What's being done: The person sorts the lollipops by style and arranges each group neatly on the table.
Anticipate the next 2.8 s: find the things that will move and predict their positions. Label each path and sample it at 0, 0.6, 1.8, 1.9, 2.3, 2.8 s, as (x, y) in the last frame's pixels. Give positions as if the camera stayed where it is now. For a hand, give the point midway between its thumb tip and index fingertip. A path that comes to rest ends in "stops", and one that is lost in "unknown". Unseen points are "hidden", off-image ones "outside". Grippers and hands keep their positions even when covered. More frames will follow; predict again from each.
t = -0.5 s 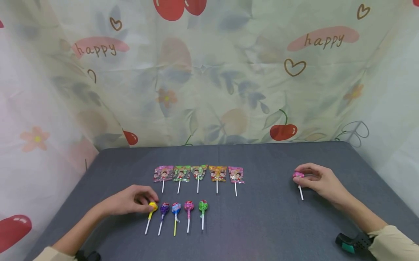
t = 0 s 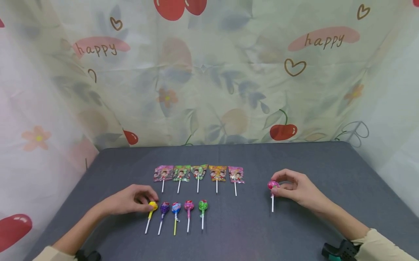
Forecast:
pink round lollipop with white stick: (272, 191) (242, 208) (215, 213) stops
right hand: (269, 183) (238, 198) (215, 203) stops

